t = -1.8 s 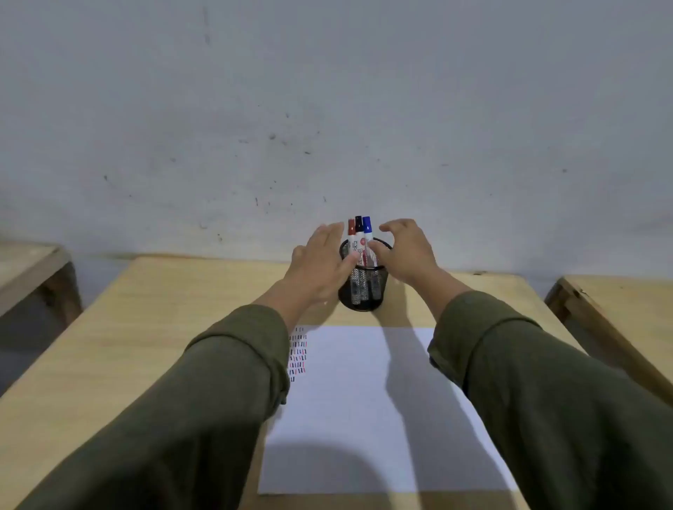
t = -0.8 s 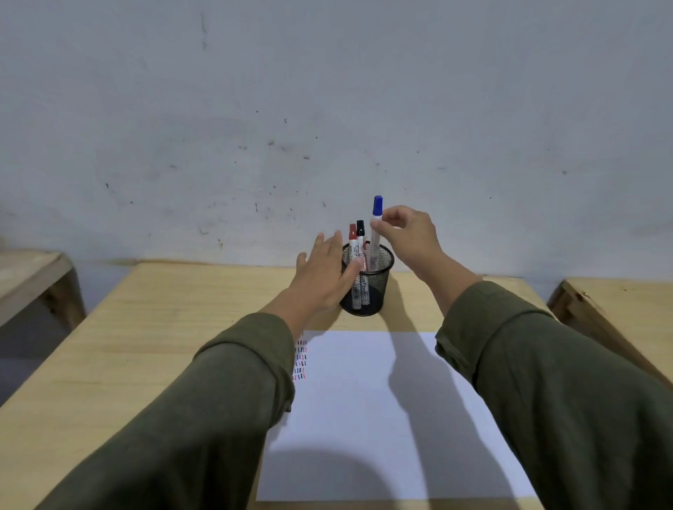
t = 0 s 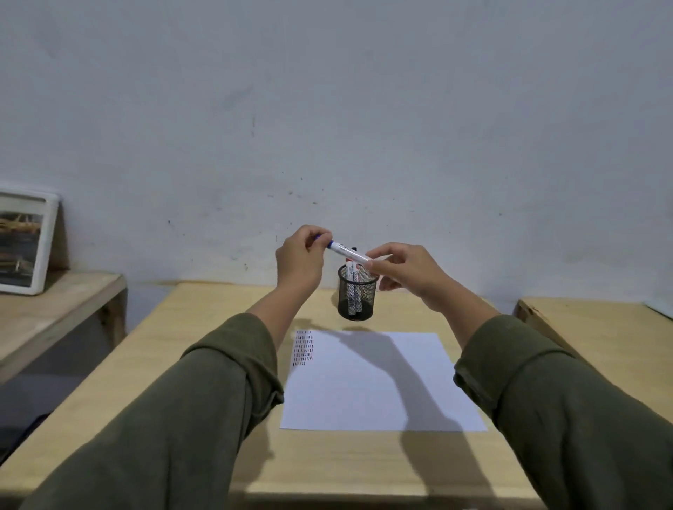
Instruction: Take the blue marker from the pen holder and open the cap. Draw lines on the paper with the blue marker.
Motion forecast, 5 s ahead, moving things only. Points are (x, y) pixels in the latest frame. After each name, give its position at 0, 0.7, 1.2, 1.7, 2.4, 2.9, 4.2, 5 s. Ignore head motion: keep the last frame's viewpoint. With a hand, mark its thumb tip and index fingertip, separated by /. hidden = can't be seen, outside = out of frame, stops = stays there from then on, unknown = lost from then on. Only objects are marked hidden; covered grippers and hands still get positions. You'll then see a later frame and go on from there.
blue marker: (357, 258) (396, 256) (388, 270) (373, 286) (341, 347) (337, 350) (357, 326) (374, 289)
blue marker cap: (323, 241) (346, 257) (340, 275) (292, 293) (282, 355) (280, 356) (278, 324) (330, 286)
left hand: (325, 233)/(329, 236) (345, 258)/(352, 253) (332, 271)/(340, 273) (290, 290)/(292, 298) (294, 354)/(284, 352) (296, 359)/(286, 355) (275, 320)/(281, 315) (324, 281)/(334, 281)
right hand: (366, 265)/(365, 260) (372, 247)/(363, 250) (362, 262)/(354, 268) (347, 282)/(341, 282) (318, 348)/(315, 346) (317, 354)/(313, 355) (342, 319)/(331, 318) (352, 283)/(351, 285)

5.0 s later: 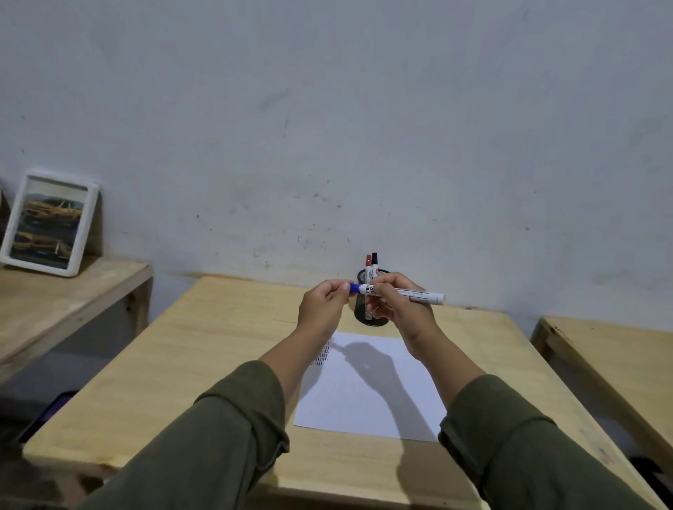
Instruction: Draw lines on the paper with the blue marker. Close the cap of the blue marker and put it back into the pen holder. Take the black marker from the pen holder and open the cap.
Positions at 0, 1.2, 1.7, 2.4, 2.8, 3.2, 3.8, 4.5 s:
blue marker: (397, 294) (395, 291) (379, 292) (390, 246) (384, 266) (377, 281) stops
blue marker cap: (353, 288) (356, 281) (362, 257) (394, 220) (384, 245) (375, 259) stops
black marker: (373, 279) (373, 279) (373, 279) (373, 279) (373, 279) (373, 279) (379, 279) (388, 242)
black marker cap: (374, 258) (374, 258) (374, 258) (374, 258) (374, 258) (374, 258) (380, 261) (376, 218)
left hand: (345, 284)/(355, 284) (353, 276)/(358, 272) (356, 249)/(360, 243) (371, 268)/(358, 256) (370, 275)/(361, 265) (369, 275)/(360, 266) (371, 275)/(360, 266) (381, 218)/(382, 209)
right hand: (374, 288)/(372, 289) (368, 291)/(364, 285) (376, 279)/(368, 265) (390, 241)/(394, 211) (383, 262)/(380, 239) (382, 272)/(374, 248) (375, 272)/(374, 255) (380, 230)/(395, 206)

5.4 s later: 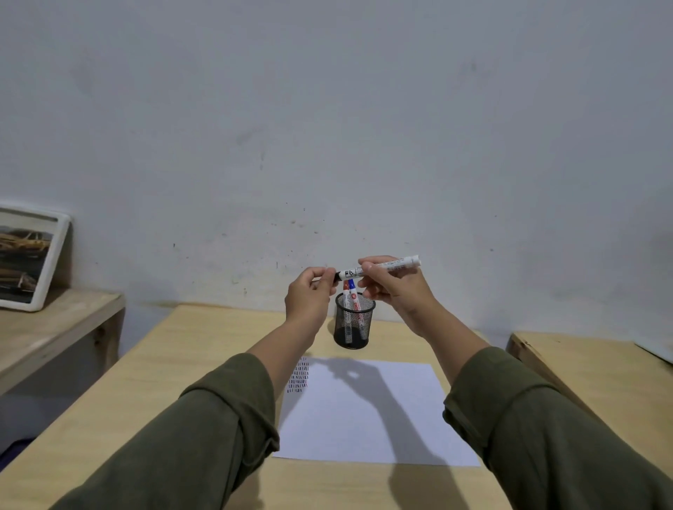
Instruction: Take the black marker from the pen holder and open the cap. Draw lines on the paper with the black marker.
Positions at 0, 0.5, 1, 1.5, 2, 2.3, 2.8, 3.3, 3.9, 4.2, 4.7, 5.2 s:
black marker: (376, 268) (376, 281) (374, 297) (360, 313) (367, 308) (360, 321) (338, 349) (331, 372) (329, 377) (327, 377) (330, 377) (343, 362)
black marker cap: (335, 277) (333, 283) (333, 304) (321, 322) (307, 311) (274, 326) (270, 370) (273, 379) (273, 379) (273, 379) (273, 379) (273, 367)
left hand: (332, 268)/(336, 273) (326, 275)/(334, 285) (325, 293)/(334, 313) (319, 307)/(326, 328) (302, 297)/(311, 317) (283, 324)/(281, 326) (277, 376)/(271, 372) (287, 392)/(251, 369) (287, 392)/(252, 368) (287, 392)/(252, 368) (287, 391)/(259, 362) (277, 367)/(288, 361)
right hand: (364, 268)/(358, 265) (359, 274)/(350, 276) (353, 293)/(352, 301) (343, 314)/(339, 314) (351, 308)/(345, 305) (347, 320)/(341, 318) (333, 347)/(325, 344) (318, 373)/(317, 371) (316, 380)/(315, 385) (314, 381)/(314, 384) (315, 379)/(315, 382) (326, 358)/(325, 361)

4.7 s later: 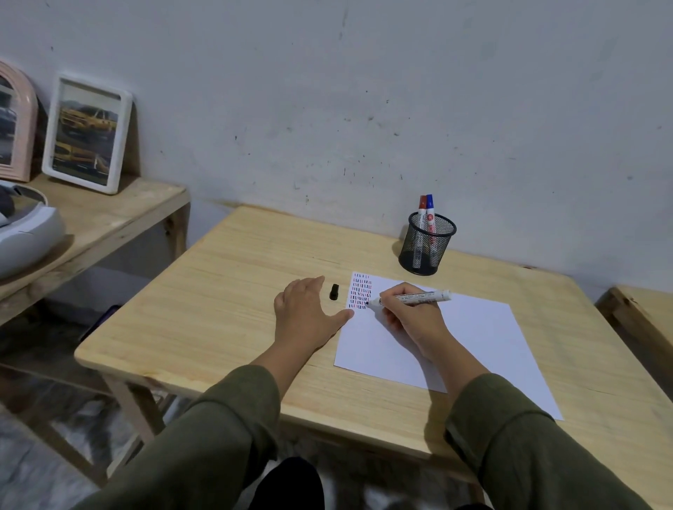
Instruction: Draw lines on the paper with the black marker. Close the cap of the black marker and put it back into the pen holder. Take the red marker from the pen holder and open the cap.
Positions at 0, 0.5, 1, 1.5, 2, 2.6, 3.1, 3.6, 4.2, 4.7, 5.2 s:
black marker: (410, 300) (426, 287) (474, 242) (478, 238) (479, 238) (454, 231) (452, 247) (456, 196) (444, 205) (437, 226) (431, 229)
black marker cap: (334, 291) (337, 279) (396, 235) (416, 231) (424, 231) (405, 222) (444, 205) (464, 161) (447, 177) (439, 201) (429, 201)
left hand: (349, 305)/(321, 273) (340, 281)/(353, 276) (384, 237)/(400, 227) (405, 232)/(422, 225) (421, 224)/(426, 223) (400, 218)/(402, 207) (443, 197)/(435, 185) (421, 207)/(406, 191) (424, 222)/(412, 209) stops
right hand: (381, 299)/(381, 302) (398, 279)/(396, 282) (440, 233)/(443, 237) (448, 231)/(448, 234) (445, 233)/(447, 234) (447, 230)/(438, 219) (445, 234)/(443, 210) (456, 182)/(464, 144) (439, 196)/(447, 165) (433, 214)/(440, 189) (427, 211)/(426, 195)

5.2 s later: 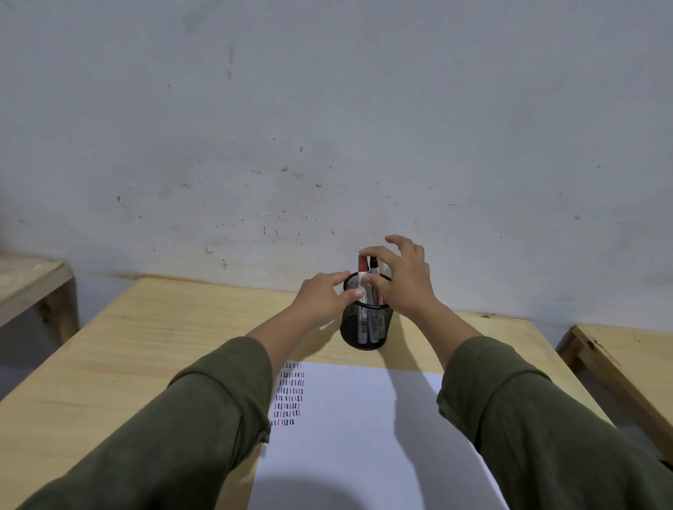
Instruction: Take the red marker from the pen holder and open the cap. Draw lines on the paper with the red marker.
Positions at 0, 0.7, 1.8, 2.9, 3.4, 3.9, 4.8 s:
red marker: (363, 294) (379, 261) (441, 305) (418, 333) (380, 359) (365, 375) (349, 422)
red marker cap: (363, 263) (395, 228) (362, 292) (296, 300) (244, 367) (251, 380) (250, 382)
left hand: (362, 289)/(349, 269) (366, 246)/(358, 231) (363, 284)/(366, 283) (289, 294)/(296, 298) (253, 370)/(260, 367) (260, 380)/(246, 363) (280, 452)/(276, 420)
right hand: (365, 274)/(362, 253) (384, 243)/(407, 210) (403, 290)/(387, 272) (386, 317)/(371, 307) (353, 348)/(342, 338) (337, 360)/(329, 360) (321, 415)/(315, 419)

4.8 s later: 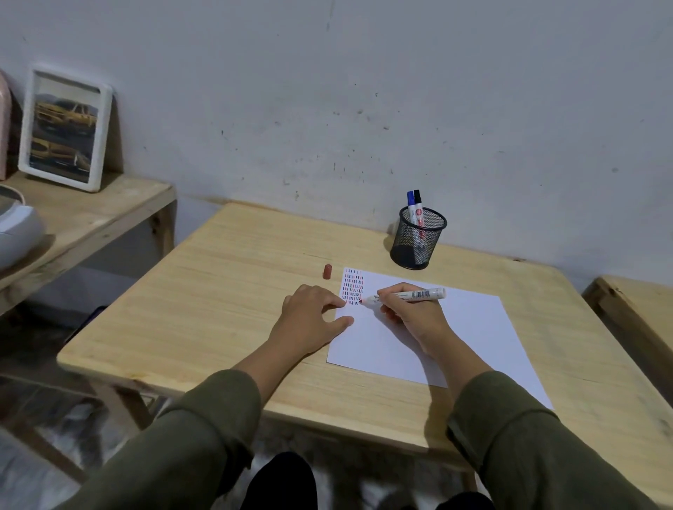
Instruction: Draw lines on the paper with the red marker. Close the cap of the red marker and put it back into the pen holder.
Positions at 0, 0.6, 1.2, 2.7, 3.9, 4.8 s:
red marker: (404, 298) (404, 298) (410, 292) (453, 245) (418, 243) (429, 205)
red marker cap: (327, 271) (327, 271) (327, 271) (405, 237) (417, 197) (430, 178)
left hand: (351, 315)/(345, 299) (352, 316)/(344, 300) (328, 271)/(332, 250) (404, 223)/(404, 230) (417, 187)/(418, 180) (415, 216)/(409, 203)
right hand: (382, 293)/(377, 296) (381, 296)/(379, 299) (389, 289)/(386, 286) (429, 237)/(426, 237) (420, 231)/(419, 217) (428, 205)/(426, 168)

